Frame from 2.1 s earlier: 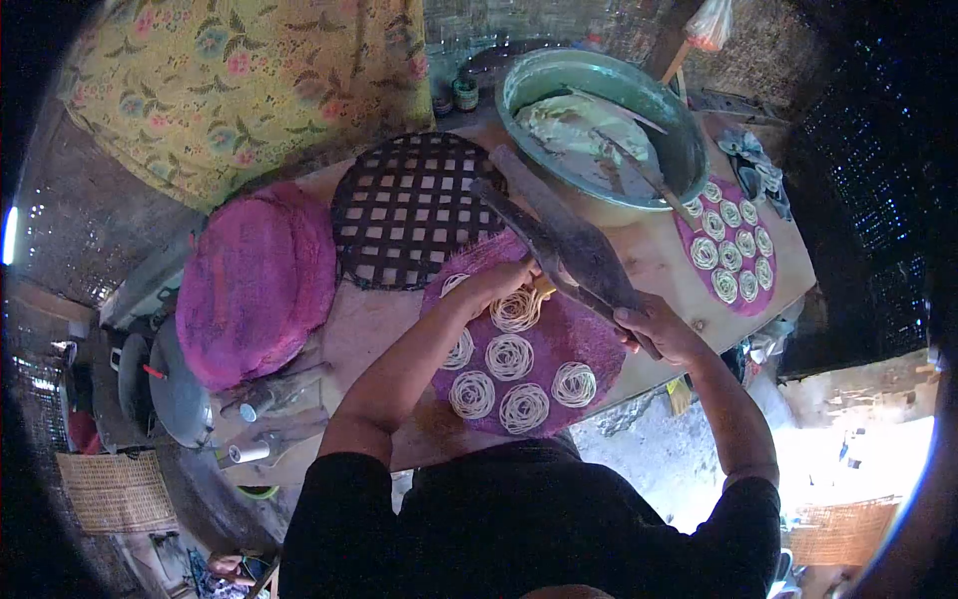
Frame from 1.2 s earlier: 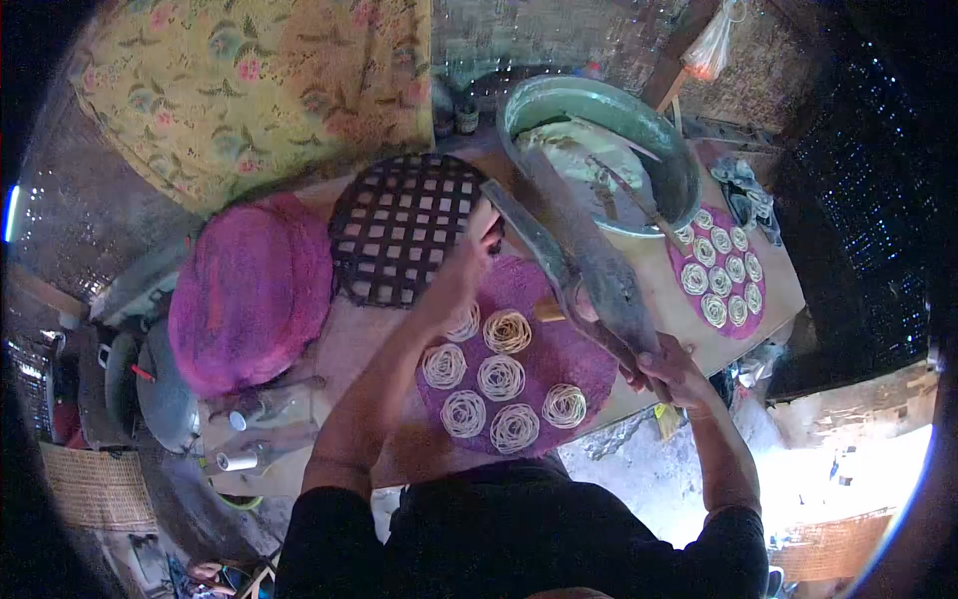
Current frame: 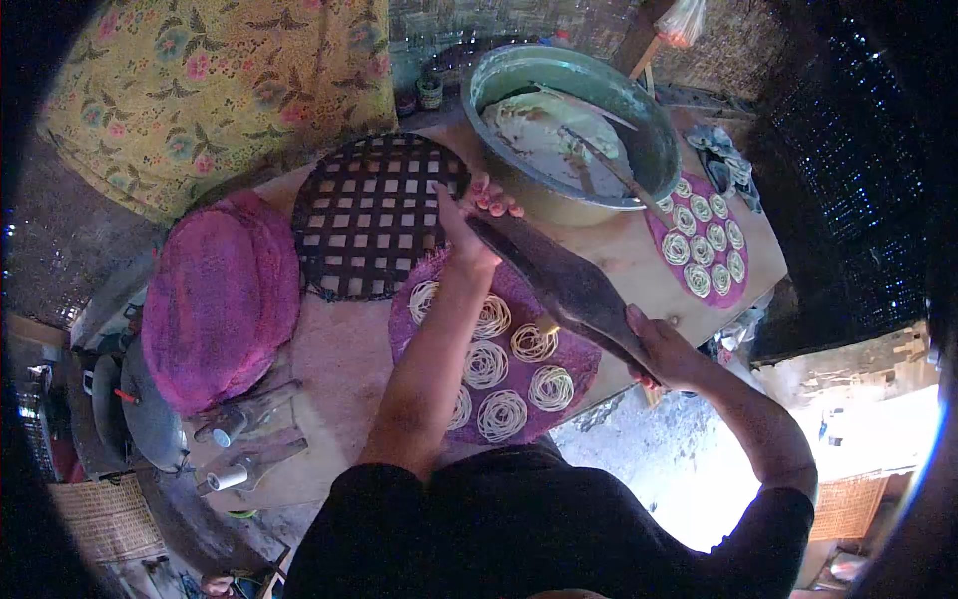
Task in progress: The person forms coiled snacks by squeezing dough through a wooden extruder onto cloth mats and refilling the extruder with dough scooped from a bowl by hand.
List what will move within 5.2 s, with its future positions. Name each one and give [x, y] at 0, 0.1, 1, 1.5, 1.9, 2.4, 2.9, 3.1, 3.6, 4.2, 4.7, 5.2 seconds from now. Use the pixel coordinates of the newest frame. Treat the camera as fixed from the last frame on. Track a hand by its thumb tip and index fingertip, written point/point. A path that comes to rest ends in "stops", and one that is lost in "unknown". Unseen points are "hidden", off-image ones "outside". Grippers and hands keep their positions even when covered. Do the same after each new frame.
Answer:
wooden extruder body with brass nozzle: [560, 310] [550, 310] [594, 315] [604, 299] [611, 328] [601, 332] [611, 340] [620, 356] [640, 347] [656, 322] [669, 332] [556, 467]
wooden extruder plunger handle: [572, 292] [562, 290] [614, 301] [627, 292] [648, 322] [611, 318] [625, 326] [632, 343] [653, 335] [669, 310] [680, 319] [574, 496]
left hand: [435, 182]/[477, 187] [424, 181]/[469, 188] [569, 296]/[571, 319] [539, 369]/[539, 321] [489, 152]/[568, 146] [496, 226]/[526, 247] [498, 214]/[533, 239] [512, 232]/[544, 258] [604, 285]/[606, 310] [613, 323]/[610, 329] [594, 378]/[598, 310] [512, 426]/[499, 370]
right hand: [634, 312]/[635, 369] [627, 319]/[627, 373] [664, 337]/[643, 367] [667, 337]/[646, 357] [687, 355]/[655, 388] [656, 332]/[657, 379] [669, 337]/[668, 385] [672, 354]/[674, 399] [698, 360]/[682, 388] [705, 346]/[683, 351] [717, 358]/[688, 355] [647, 438]/[629, 401]

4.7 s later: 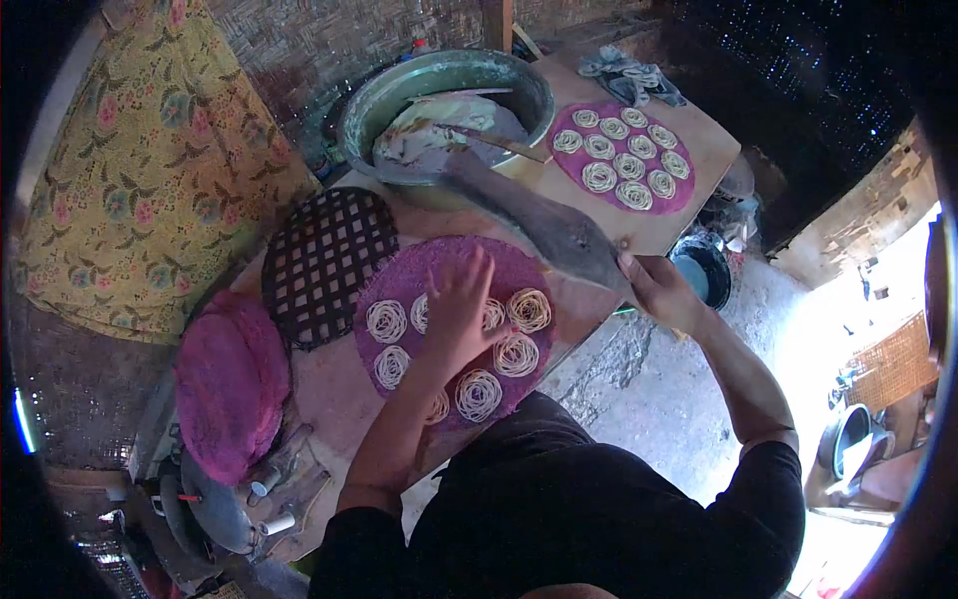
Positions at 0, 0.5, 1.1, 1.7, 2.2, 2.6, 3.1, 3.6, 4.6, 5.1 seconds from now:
wooden extruder body with brass nozzle: [563, 255] [470, 417] [367, 384] [274, 344] [189, 301] [217, 316] [199, 335] [261, 329] [218, 305] [207, 288]
wooden extruder plunger handle: [569, 237] [436, 430] [188, 513] [469, 155] [256, 277] [264, 290] [241, 335] [201, 403] [205, 386] [207, 379]
wooden dough spatula: [494, 141] [494, 141] [494, 141] [486, 133] [480, 127] [441, 133] [445, 119] [292, 252] [289, 300] [292, 272]
left hand: [517, 327]/[490, 265] [433, 392]/[413, 349] [352, 422]/[335, 391] [299, 325]/[299, 297] [208, 290]/[191, 283] [242, 302]/[213, 300] [221, 328]/[198, 319] [240, 311]/[221, 300] [225, 289]/[231, 280] [222, 263]/[206, 251]
right hand: [623, 257]/[604, 267] [454, 353]/[472, 329] [241, 553]/[144, 516] [557, 54]/[581, 35] [501, 142]/[505, 132] [461, 137]/[444, 128] [451, 122]/[441, 118] [293, 306]/[265, 273] [333, 341]/[283, 315] [324, 282]/[278, 262]

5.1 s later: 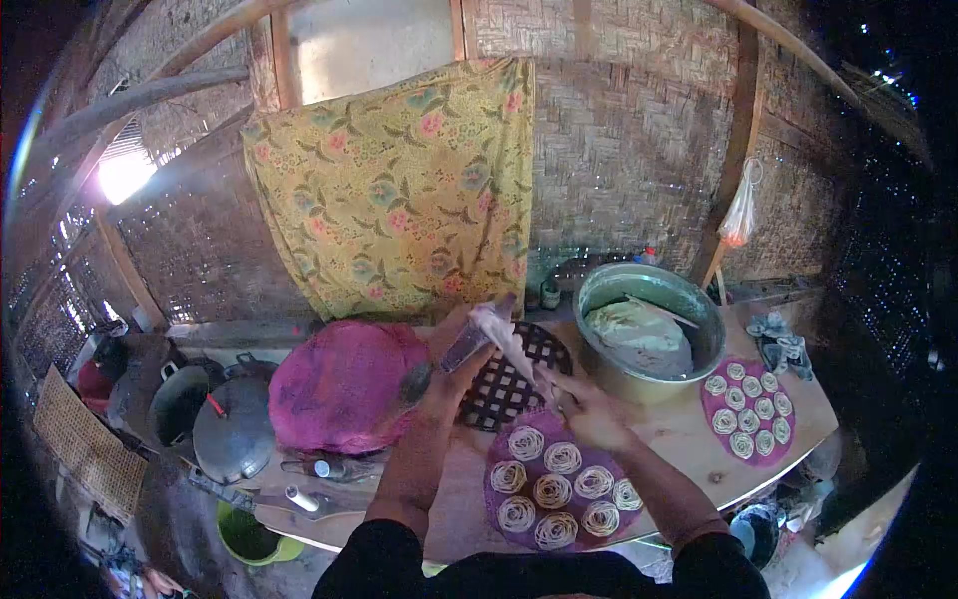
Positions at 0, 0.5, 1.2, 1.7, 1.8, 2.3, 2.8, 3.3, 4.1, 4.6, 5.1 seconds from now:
wooden extruder body with brass nozzle: [476, 332] [416, 295] [481, 442] [503, 467] [521, 457] [567, 372] [562, 379] [564, 379] [599, 383] stops
wooden extruder plunger handle: [419, 380] [498, 387] [592, 410] [540, 461] [542, 434] [591, 353] [572, 364] [573, 364] [614, 368] stops
wooden dough spatula: [527, 368] [681, 359] stops
left hand: [502, 329]/[494, 312] [434, 305]/[440, 304] [525, 451]/[537, 434] [536, 499]/[556, 478] [539, 507]/[556, 472] [511, 292]/[543, 296] [498, 313]/[519, 317] [493, 309]/[520, 313] [575, 362]/[582, 383] [576, 385]/[578, 404] [558, 419]/[552, 375]
right hand: [569, 392]/[553, 361] [588, 371]/[575, 363] [568, 443]/[594, 364] [545, 504]/[547, 433] [576, 468]/[559, 434] [642, 384]/[614, 426] [611, 380]/[608, 412] [613, 380]/[612, 414] [636, 412]/[633, 410] [632, 410]/[632, 401] [638, 420]/[637, 408]

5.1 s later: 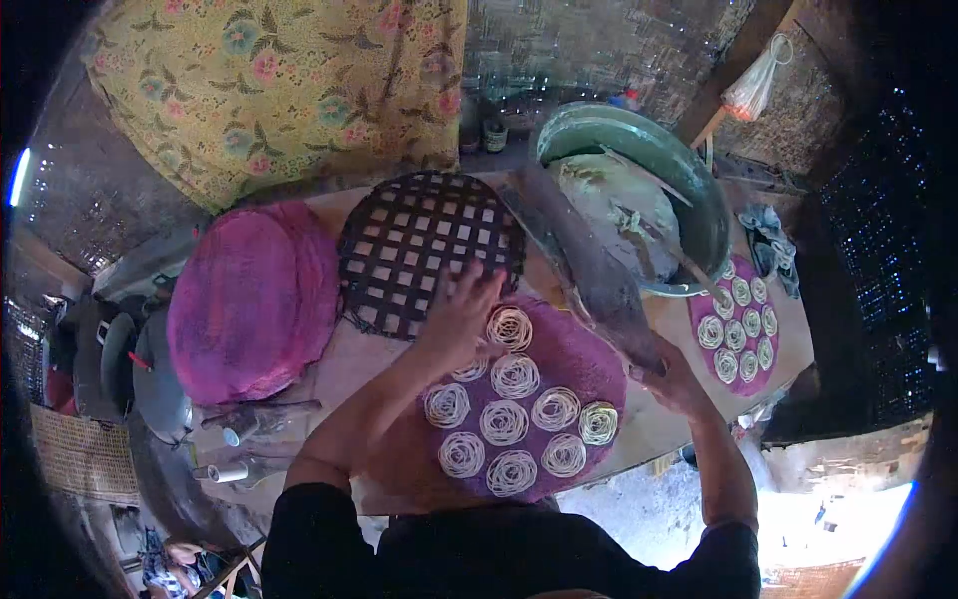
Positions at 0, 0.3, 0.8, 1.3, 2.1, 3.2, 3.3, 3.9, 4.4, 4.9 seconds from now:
wooden extruder body with brass nozzle: [581, 292] [569, 329] [573, 333] [582, 341] [608, 325] [613, 358] [632, 369] [634, 366] [635, 370] [652, 361]
wooden extruder plunger handle: [603, 277] [602, 304] [586, 316] [594, 325] [623, 312] [636, 351] [656, 360] [644, 356] [645, 359] [665, 351]
left hand: [508, 342]/[498, 274] [442, 169]/[526, 181] [460, 207]/[492, 239] [456, 208]/[491, 243] [580, 300]/[585, 315] [483, 223]/[561, 211] [504, 219]/[572, 244] [506, 256]/[545, 283] [501, 255]/[543, 284] [548, 284]/[582, 291]
right hand: [630, 375]/[627, 344] [652, 366]/[624, 385] [634, 345]/[632, 385] [643, 352]/[647, 392] [671, 359]/[668, 382] [693, 392]/[682, 416] [698, 383]/[678, 416] [688, 383]/[681, 372] [684, 392]/[689, 374] [702, 395]/[709, 365]

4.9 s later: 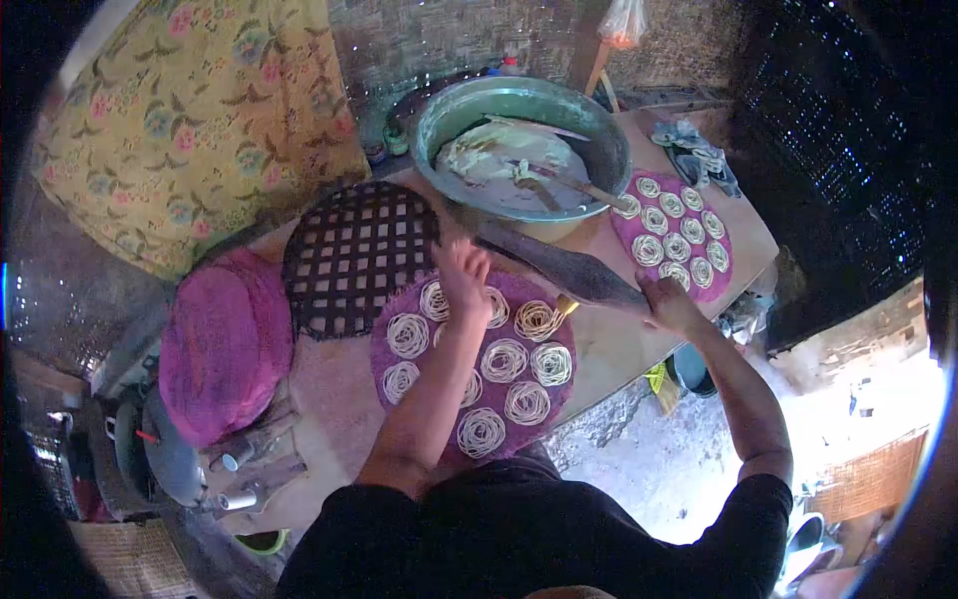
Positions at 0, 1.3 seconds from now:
wooden extruder body with brass nozzle: [578, 288] [608, 277]
wooden extruder plunger handle: [587, 274] [622, 270]
left hand: [445, 243]/[480, 241] [533, 347]/[525, 295]
right hand: [641, 305]/[638, 274] [669, 326]/[671, 292]

